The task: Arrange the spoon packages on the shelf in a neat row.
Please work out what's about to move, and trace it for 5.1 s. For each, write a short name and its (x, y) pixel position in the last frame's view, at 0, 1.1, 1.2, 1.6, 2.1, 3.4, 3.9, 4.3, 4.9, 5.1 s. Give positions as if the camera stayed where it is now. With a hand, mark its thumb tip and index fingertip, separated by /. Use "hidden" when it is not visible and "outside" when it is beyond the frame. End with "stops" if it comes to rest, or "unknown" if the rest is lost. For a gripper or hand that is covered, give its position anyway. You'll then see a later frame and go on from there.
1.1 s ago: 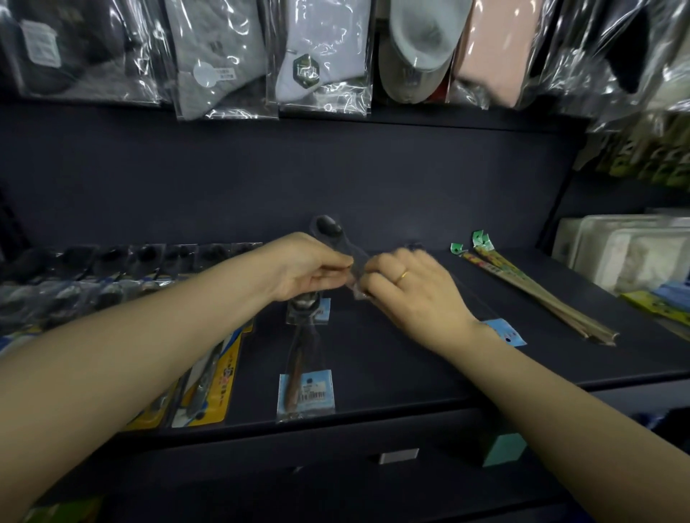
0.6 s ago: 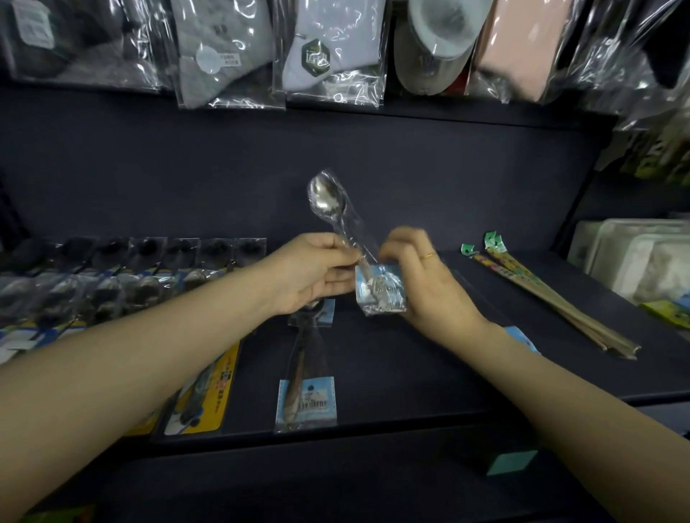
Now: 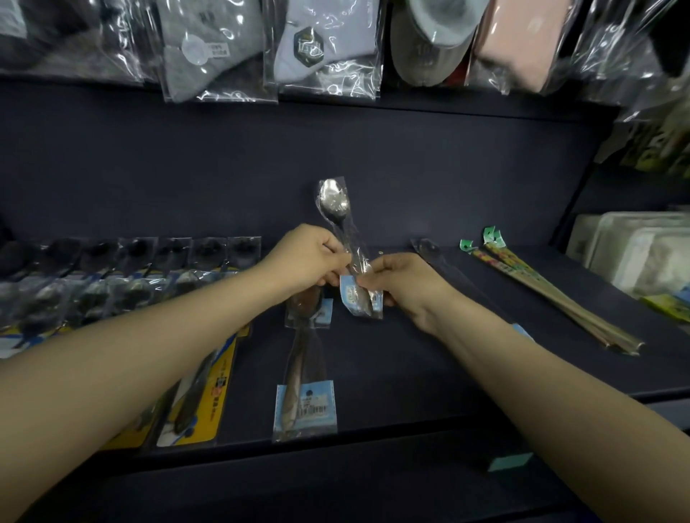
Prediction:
metal spoon in clear wrapper with blue label: (350, 248) (338, 270) stops
metal spoon in clear wrapper with blue label: (466, 285) (466, 285) (463, 290) (503, 309) (597, 299) (509, 259) (446, 286) (374, 333) (359, 342) (353, 349)
left hand: (352, 255)/(350, 257) (352, 336)/(341, 295) (373, 319)/(363, 292) (454, 317)/(446, 304) (478, 264)/(480, 276) (440, 248)/(448, 250) (428, 298)/(417, 311) (330, 351)/(337, 320) (321, 417)/(324, 312) (322, 414)/(325, 311)
right hand: (355, 281)/(358, 279) (402, 272)/(413, 254) (442, 281)/(462, 268) (459, 309)/(474, 309) (469, 286)/(489, 298) (457, 310)/(461, 286) (420, 310)/(421, 320) (356, 373)/(363, 367) (336, 381)/(333, 294) (336, 397)/(322, 308)

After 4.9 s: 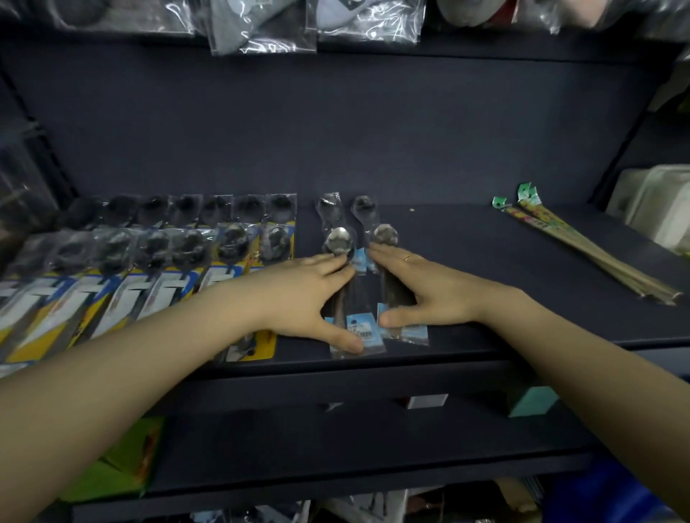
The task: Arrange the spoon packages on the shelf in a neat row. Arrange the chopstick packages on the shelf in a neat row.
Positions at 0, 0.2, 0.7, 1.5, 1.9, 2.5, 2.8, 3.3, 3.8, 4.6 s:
chopstick package with green tag: (577, 248) (577, 248) (577, 248) (544, 253) (524, 248) (539, 260) (546, 254) (571, 247) (575, 254) (578, 260)
chopstick package with green tag: (593, 246) (593, 246) (563, 217) (610, 218) (591, 243) (580, 242) (582, 249) (591, 246) (604, 254) (612, 257)
chopstick package with green tag: (598, 244) (598, 244) (571, 215) (642, 214) (633, 239) (637, 233) (636, 251) (622, 240) (641, 237) (655, 249)
left hand: (361, 347)/(360, 260) (362, 345)/(361, 259) (467, 267)/(465, 241) (553, 234)/(562, 237) (546, 227)/(534, 228) (571, 270)/(546, 235) (582, 261)/(546, 228) (613, 263)/(591, 236) (612, 271)/(577, 232) (614, 274)/(599, 246)
right hand: (373, 320)/(368, 245) (373, 333)/(358, 257) (536, 245)/(541, 228) (576, 242)/(565, 240) (586, 249)/(583, 243) (580, 251)/(577, 249) (628, 238)/(611, 236) (604, 240)/(594, 232) (608, 242)/(587, 233) (626, 267)/(602, 253)

